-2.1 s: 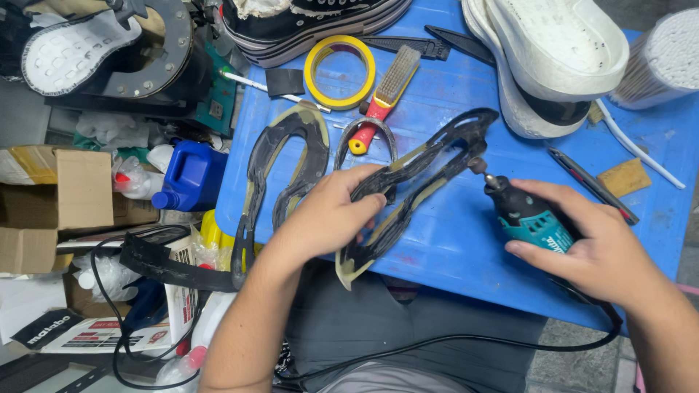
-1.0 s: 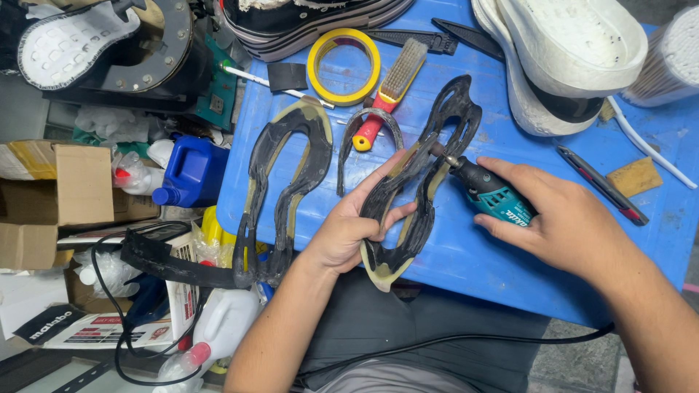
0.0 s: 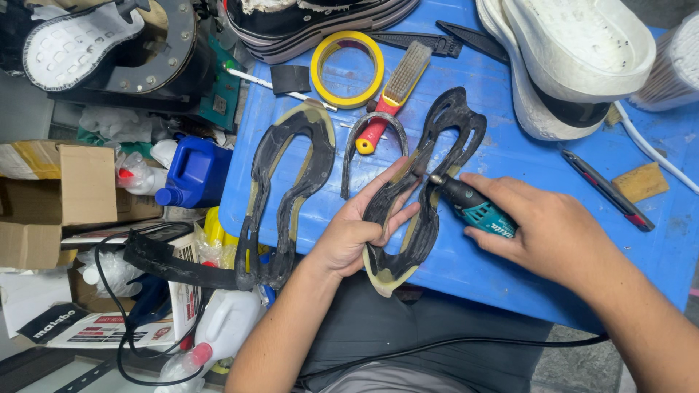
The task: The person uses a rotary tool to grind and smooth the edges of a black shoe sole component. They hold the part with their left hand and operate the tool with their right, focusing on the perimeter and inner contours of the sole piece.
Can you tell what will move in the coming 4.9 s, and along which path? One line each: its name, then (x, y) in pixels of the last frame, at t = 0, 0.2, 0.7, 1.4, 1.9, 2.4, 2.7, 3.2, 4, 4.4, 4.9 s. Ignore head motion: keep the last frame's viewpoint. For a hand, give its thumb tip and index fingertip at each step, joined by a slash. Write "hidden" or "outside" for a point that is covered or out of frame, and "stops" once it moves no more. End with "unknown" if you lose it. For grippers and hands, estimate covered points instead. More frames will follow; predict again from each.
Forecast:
teal and black rotary tool: (478, 211) (476, 216) (477, 217) (485, 208) (491, 206) (484, 212) (464, 228) (503, 242) (500, 249) stops
right hand: (471, 236)/(465, 179) (465, 238)/(462, 182) (464, 241)/(460, 181) (473, 233)/(473, 175) (481, 233)/(480, 172) (471, 238)/(470, 174) (455, 252)/(448, 192) (500, 267)/(482, 211) (505, 276)/(477, 217) (508, 281)/(477, 222) (503, 279)/(476, 222)

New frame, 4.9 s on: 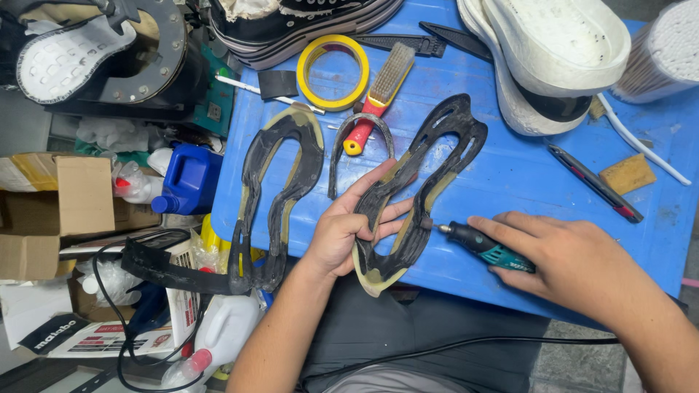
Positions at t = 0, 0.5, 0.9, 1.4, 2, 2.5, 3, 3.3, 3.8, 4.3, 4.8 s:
teal and black rotary tool: (491, 250) (515, 217) (512, 210) (500, 215) (486, 236) (499, 215) (495, 213) (494, 214) (500, 213) (498, 217) (487, 239)
left hand: (368, 239)/(394, 163) (383, 241)/(389, 190) (429, 235)/(418, 196) (431, 234)/(416, 198) (432, 235)/(411, 225) (432, 237)/(400, 245) (432, 237)/(400, 247) (433, 237)/(401, 247) (432, 237)/(401, 246) (433, 235)/(407, 238) (394, 225)/(409, 189)
right hand: (497, 274)/(469, 218) (510, 243)/(506, 180) (503, 237)/(501, 172) (497, 240)/(490, 185) (485, 261)/(464, 200) (493, 241)/(486, 178) (490, 239)/(487, 178) (487, 239)/(487, 180) (497, 238)/(491, 178) (499, 243)/(488, 182) (488, 265)/(467, 206)

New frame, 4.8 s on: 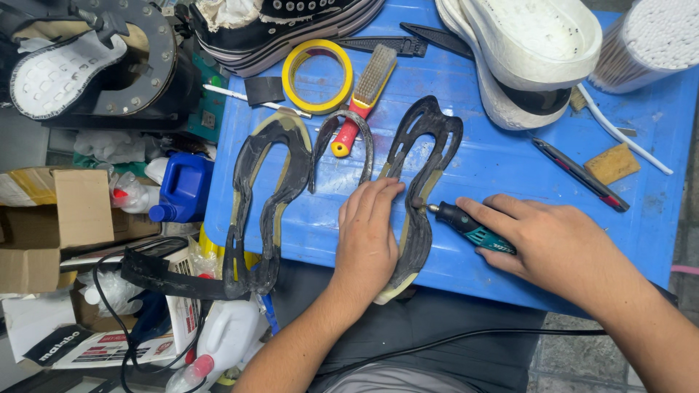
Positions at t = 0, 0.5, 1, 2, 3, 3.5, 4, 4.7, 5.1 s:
teal and black rotary tool: (477, 231) (486, 242) (484, 243) (459, 279) (544, 237) (560, 236) (495, 238) (493, 239) (499, 241)
black and tan cut-out shoe sole: (408, 193) (408, 193) (410, 195) (405, 196) (421, 199) (347, 135) (306, 140) (302, 148) (302, 148)
left hand: (385, 221)/(398, 185) (382, 220)/(396, 183) (378, 217)/(396, 184) (361, 223)/(385, 189) (416, 315)/(423, 261) (416, 238)/(402, 205) (408, 211)/(388, 181) stops
right hand: (480, 257)/(457, 200) (493, 268)/(463, 211) (489, 267)/(461, 210) (477, 303)/(438, 256) (523, 259)/(526, 191) (533, 256)/(552, 185) (496, 265)/(483, 202) (497, 265)/(479, 205) (496, 268)/(480, 208)

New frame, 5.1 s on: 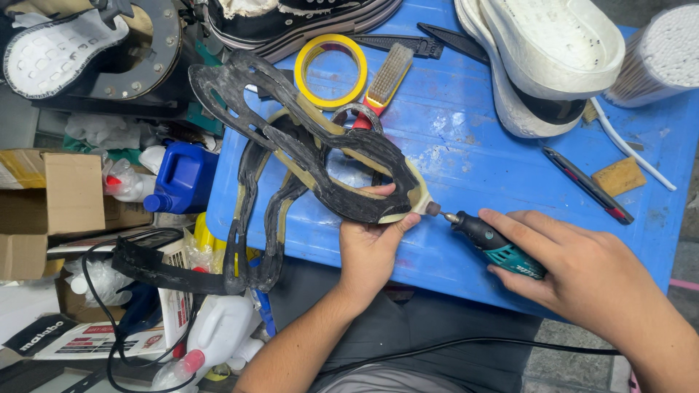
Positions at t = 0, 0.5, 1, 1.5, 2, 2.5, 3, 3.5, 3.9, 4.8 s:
teal and black rotary tool: (501, 249) (498, 245) (498, 248) (507, 241) (495, 243) (496, 235) (494, 244) (510, 200) (498, 193) (509, 196)
black and tan cut-out shoe sole: (309, 145) (327, 148) (350, 154) (345, 164) (343, 172) (343, 171) (349, 173) (359, 172) (359, 172) (371, 164)
left hand: (415, 218)/(396, 186) (418, 223)/(402, 188) (411, 228)/(415, 196) (413, 196)/(421, 171) (411, 192)/(415, 168) (410, 192)/(414, 168) (411, 192)/(422, 167) (463, 264)/(451, 210) (511, 288)/(494, 240) (388, 144)/(383, 110)
right hand: (498, 275)/(484, 214) (494, 269)/(483, 209) (494, 274)/(482, 214) (502, 267)/(498, 205) (491, 270)/(486, 210) (489, 259)/(489, 202) (489, 267)/(485, 207) (510, 197)/(507, 138) (509, 185)/(496, 128) (530, 192)/(498, 128)

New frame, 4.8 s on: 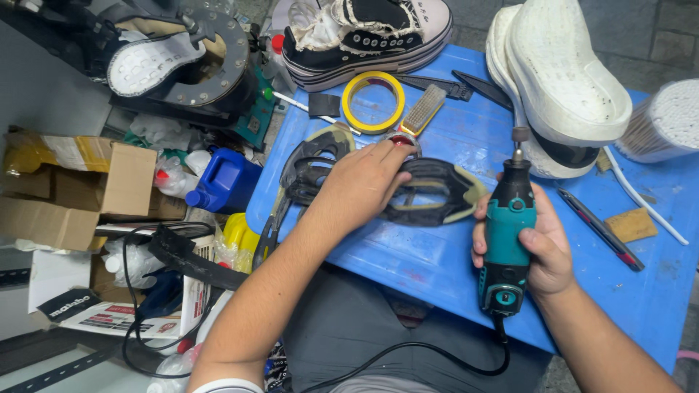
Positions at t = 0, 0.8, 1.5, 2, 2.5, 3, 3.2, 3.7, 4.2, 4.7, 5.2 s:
teal and black rotary tool: (509, 235) (499, 237) (500, 232) (500, 233) (528, 229) (531, 225) (521, 225) (525, 231) (545, 224) (528, 227) (521, 225)
black and tan cut-out shoe sole: (393, 191) (305, 191) (293, 192) stops
dark U-shaped heel piece: (403, 139) (403, 139) (413, 171) (429, 187) (412, 236) (410, 237) (410, 237) (422, 240) (446, 182) (442, 197) (441, 199)
left hand: (409, 178)/(409, 150) (335, 213)/(297, 161) (432, 208)/(425, 196) (412, 170)/(426, 155) (401, 224)/(394, 212) (506, 315)/(477, 277) (506, 313)/(481, 275) (416, 227)/(416, 211) (429, 163)/(436, 166) (434, 178)/(450, 173) (435, 180)/(451, 176)
right hand: (527, 232)/(504, 177) (512, 230)/(496, 185) (500, 228)/(486, 188) (510, 223)/(496, 175) (551, 217)/(533, 171) (555, 219)/(538, 175) (540, 222)/(528, 173) (533, 228)/(521, 174) (522, 230)/(543, 164) (511, 251)/(521, 183) (507, 248)/(514, 179)

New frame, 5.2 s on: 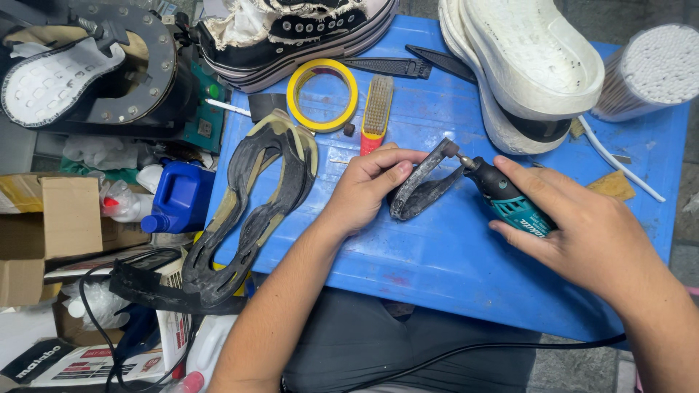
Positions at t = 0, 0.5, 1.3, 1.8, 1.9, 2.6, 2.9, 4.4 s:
teal and black rotary tool: (513, 206) (492, 220) (492, 221) (494, 222) (493, 222) (493, 219) (493, 222) (479, 234)
right hand: (500, 232)/(500, 156) (479, 247)/(475, 178) (477, 249)/(477, 178) (481, 250)/(479, 180) (480, 250)/(479, 181) (486, 245)/(481, 180) (486, 249)/(481, 182) (482, 264)/(471, 202)

